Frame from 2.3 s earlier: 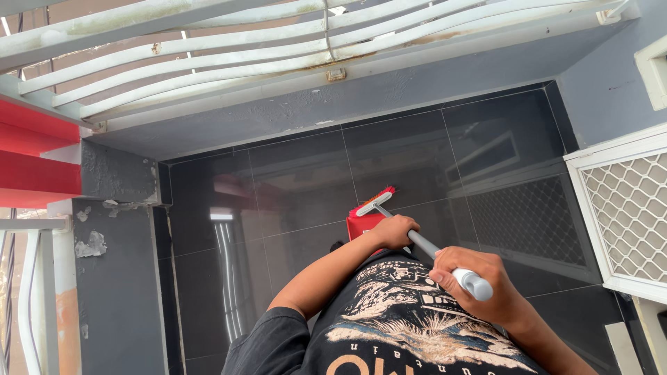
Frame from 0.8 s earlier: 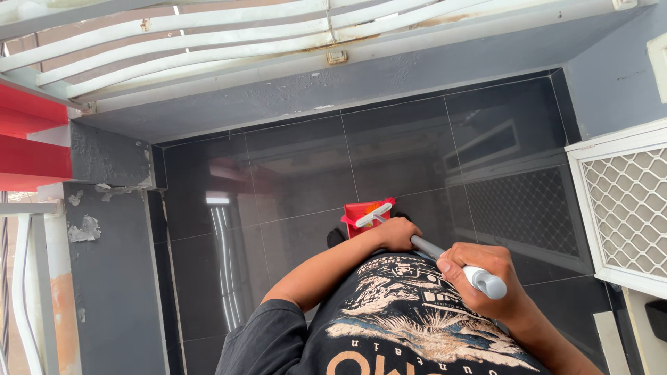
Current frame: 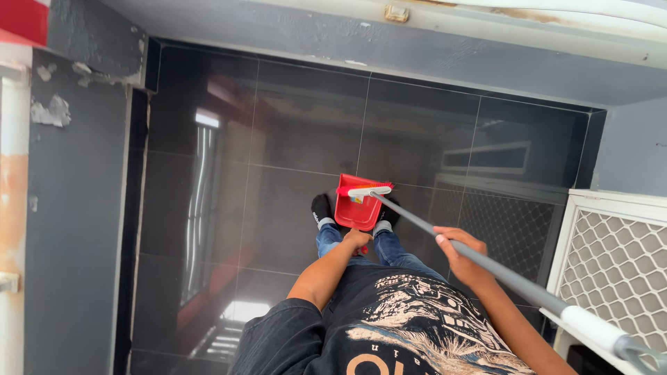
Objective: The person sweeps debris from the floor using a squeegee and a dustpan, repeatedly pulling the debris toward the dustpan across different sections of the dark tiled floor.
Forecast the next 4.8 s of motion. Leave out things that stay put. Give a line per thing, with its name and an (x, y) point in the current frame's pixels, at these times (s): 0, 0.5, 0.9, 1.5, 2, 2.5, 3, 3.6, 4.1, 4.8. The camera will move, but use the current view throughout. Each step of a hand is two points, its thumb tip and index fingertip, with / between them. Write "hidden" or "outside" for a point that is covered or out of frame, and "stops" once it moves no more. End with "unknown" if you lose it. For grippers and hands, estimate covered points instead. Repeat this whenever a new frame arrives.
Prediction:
red broom with long gray handle: (429, 228) (431, 198) (421, 227) (386, 200) (333, 171) (249, 175) (189, 200) (194, 203) (196, 195) (178, 204)
red plastic dustpan: (357, 206) (360, 203) (355, 208) (283, 196) (234, 183) (190, 178) (167, 171) (182, 179) (193, 181) (194, 180)
left hand: (375, 238)/(356, 232) (369, 243)/(366, 242) (362, 240)/(356, 228) (288, 233)/(292, 221) (248, 213)/(253, 213) (207, 197)/(201, 213) (174, 218)/(170, 224) (179, 224)/(175, 228) (187, 221)/(184, 225) (177, 205)/(183, 193)
right hand: (439, 241)/(436, 236) (437, 205)/(434, 203) (430, 232)/(425, 229) (407, 197)/(402, 201) (341, 167)/(341, 167) (252, 171)/(258, 174) (192, 195)/(198, 202) (200, 200)/(203, 206) (199, 196)/(204, 201) (179, 201)/(184, 201)

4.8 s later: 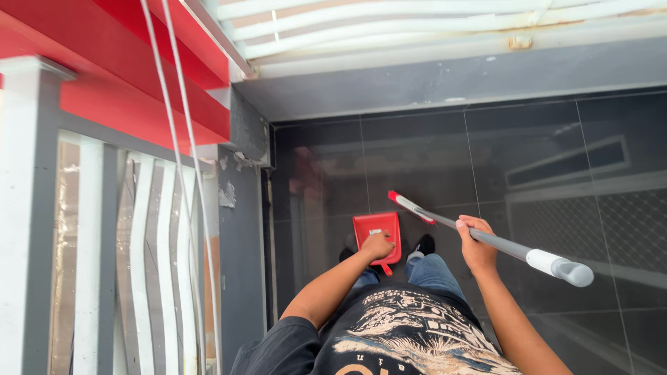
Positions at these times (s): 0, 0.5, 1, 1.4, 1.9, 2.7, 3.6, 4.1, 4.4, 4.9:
red broom with long gray handle: (456, 225) (452, 221) (459, 222) (370, 181) (334, 174) (344, 173) (379, 165) (394, 193) (366, 183) (392, 188)
left hand: (395, 243)/(389, 233) (456, 227)/(457, 200) (452, 229)/(452, 218) (381, 176)/(373, 175) (339, 177)/(339, 171) (349, 172)/(342, 170) (378, 166)/(378, 162) (395, 195)/(391, 192) (369, 182)/(362, 184) (390, 192)/(391, 189)
right hand: (460, 221)/(460, 222) (475, 217)/(471, 216) (486, 259)/(485, 248) (395, 219)/(405, 224) (349, 196)/(354, 199) (359, 202)/(367, 203) (398, 184)/(395, 184) (419, 212)/(419, 213) (398, 215)/(400, 204) (430, 197)/(428, 204)

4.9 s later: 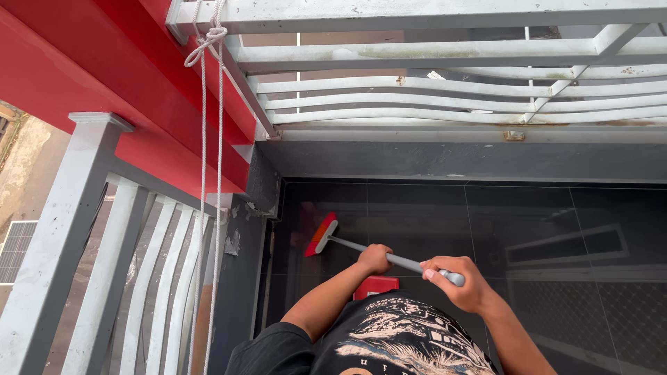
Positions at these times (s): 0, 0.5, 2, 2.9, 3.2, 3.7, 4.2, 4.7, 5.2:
red broom with long gray handle: (395, 259) (367, 260) (360, 260) (364, 266) (401, 262) (406, 248) (426, 284) (421, 276) (449, 260)
left hand: (392, 262)/(393, 259) (364, 261)/(365, 256) (361, 266)/(359, 263) (363, 272)/(363, 273) (407, 261)/(400, 264) (400, 252)/(400, 247) (419, 290)/(420, 284) (412, 279)/(416, 272) (452, 268)/(454, 264)
right hand: (431, 273)/(428, 279) (397, 288)/(409, 290) (393, 270)/(395, 275) (394, 272)/(397, 278) (419, 282)/(422, 287) (424, 277)/(428, 275) (450, 305)/(450, 306) (437, 293)/(438, 292) (452, 287)/(480, 265)

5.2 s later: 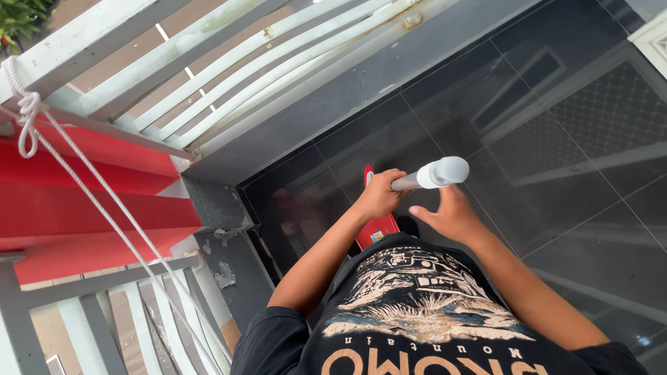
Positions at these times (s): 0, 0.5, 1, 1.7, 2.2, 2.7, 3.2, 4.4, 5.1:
red broom with long gray handle: (401, 184) (425, 198) (406, 201) (390, 195) (373, 204) (398, 192) (375, 193) (381, 175) (377, 171)
left hand: (408, 191)/(408, 185) (431, 238)/(420, 230) (400, 215)/(392, 219) (377, 219)/(369, 228) (378, 226)/(365, 233) (395, 214)/(387, 220) (372, 215)/(362, 226) (376, 197)/(371, 206) (369, 193)/(363, 203)
right hand: (414, 210)/(428, 175) (425, 198)/(424, 192) (405, 194)/(409, 191) (395, 185)/(404, 184) (374, 207)/(379, 204) (400, 186)/(403, 182) (381, 190)/(382, 189) (387, 167)/(388, 163) (384, 166)/(388, 161)

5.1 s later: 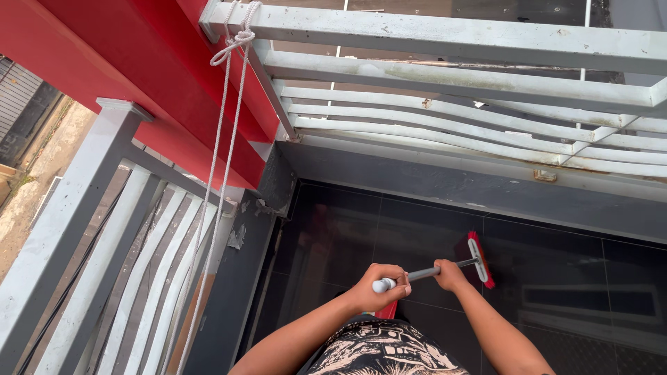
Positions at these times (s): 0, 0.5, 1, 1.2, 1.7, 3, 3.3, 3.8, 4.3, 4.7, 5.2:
red broom with long gray handle: (424, 273) (406, 272) (431, 275) (417, 272) (436, 267) (406, 265) (406, 261) (392, 271) (396, 274) (384, 298) (387, 280)
left hand: (410, 290)/(398, 293) (423, 308)/(412, 309) (428, 295)/(416, 299) (432, 307)/(423, 310) (432, 291)/(423, 292) (430, 296)/(419, 297) (432, 302)/(418, 302) (419, 286)/(406, 291) (417, 327)/(400, 328) (418, 325)/(411, 324) (424, 321)/(417, 320)
right hand: (429, 271)/(435, 270) (395, 267)/(401, 272) (433, 270)/(434, 268) (400, 267)/(408, 266) (437, 266)/(438, 263) (390, 260)/(394, 260) (392, 256)/(396, 253) (379, 262)/(383, 267) (384, 263)/(385, 257) (386, 286)/(382, 284) (379, 280)/(380, 269)

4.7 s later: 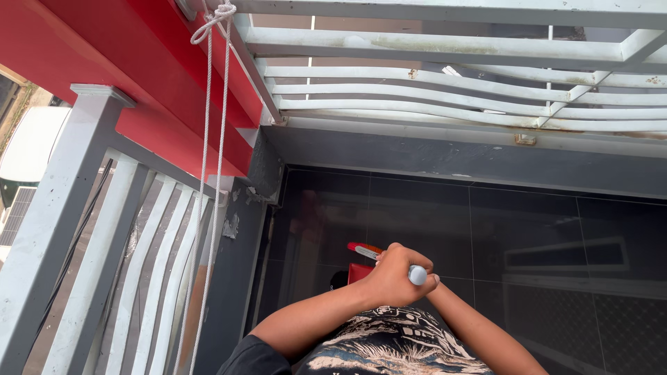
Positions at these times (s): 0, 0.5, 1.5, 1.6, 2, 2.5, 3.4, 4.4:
red broom with long gray handle: (394, 264) (396, 245) (398, 267) (398, 269) (409, 277) (415, 281) (412, 299) (399, 283)
red plastic dustpan: (361, 274) (361, 274) (361, 274) (361, 274) (361, 274) (361, 274) (345, 341) outside
left hand: (434, 279)/(427, 280) (440, 275)/(432, 276) (444, 269)/(428, 276) (448, 277)/(426, 284) (465, 293)/(448, 299) (398, 301)/(384, 285) (369, 347)/(369, 336) (403, 352)/(396, 352)
right hand: (391, 255)/(387, 254) (385, 249)/(385, 239) (410, 261)/(387, 264) (401, 262)/(391, 271) (391, 275)/(390, 272) (399, 282)/(402, 281) (416, 299)/(416, 300) (399, 277)/(402, 277)

